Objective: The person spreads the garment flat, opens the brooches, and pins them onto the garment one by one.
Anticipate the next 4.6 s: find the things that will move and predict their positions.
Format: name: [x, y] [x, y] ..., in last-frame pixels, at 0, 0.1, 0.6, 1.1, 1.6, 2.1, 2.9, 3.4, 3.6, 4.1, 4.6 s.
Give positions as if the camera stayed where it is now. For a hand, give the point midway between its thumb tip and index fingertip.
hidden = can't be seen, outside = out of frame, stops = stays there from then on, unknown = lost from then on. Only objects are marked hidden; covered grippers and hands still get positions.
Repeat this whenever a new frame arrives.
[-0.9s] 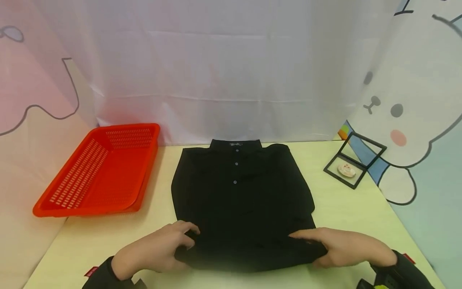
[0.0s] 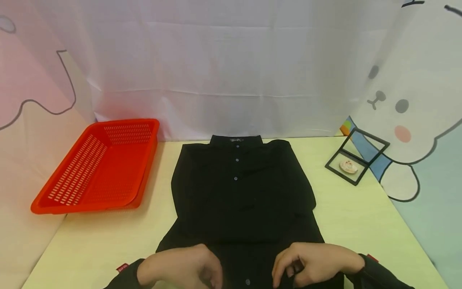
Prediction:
black button-up shirt: [243, 212] [242, 213] [243, 214] [244, 214] [244, 212] [244, 212] [244, 213] [244, 215] [244, 223] [245, 215] [245, 214]
left hand: outside [203, 281] [199, 262] [192, 255] [209, 192] [223, 209] [215, 188] [236, 197] [252, 211] [243, 183] [216, 174]
right hand: [285, 284] outside [282, 251] [297, 257] [276, 192] [269, 211] [278, 248] [260, 233] [245, 208] [265, 184] [314, 159]

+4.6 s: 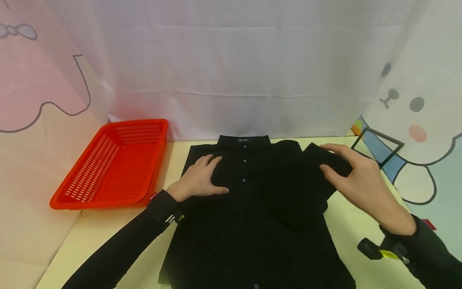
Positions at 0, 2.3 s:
left hand: [223, 173] [215, 183]
right hand: [322, 159] [388, 222]

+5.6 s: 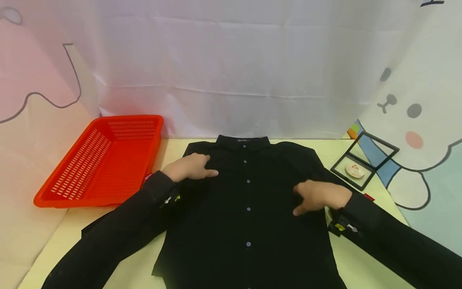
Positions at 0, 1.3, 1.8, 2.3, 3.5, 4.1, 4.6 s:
left hand: [213, 166] [217, 165] [235, 152] [221, 137] [222, 219] outside outside
right hand: [291, 200] [274, 161] [255, 148] [264, 139] [272, 206] [286, 261] outside

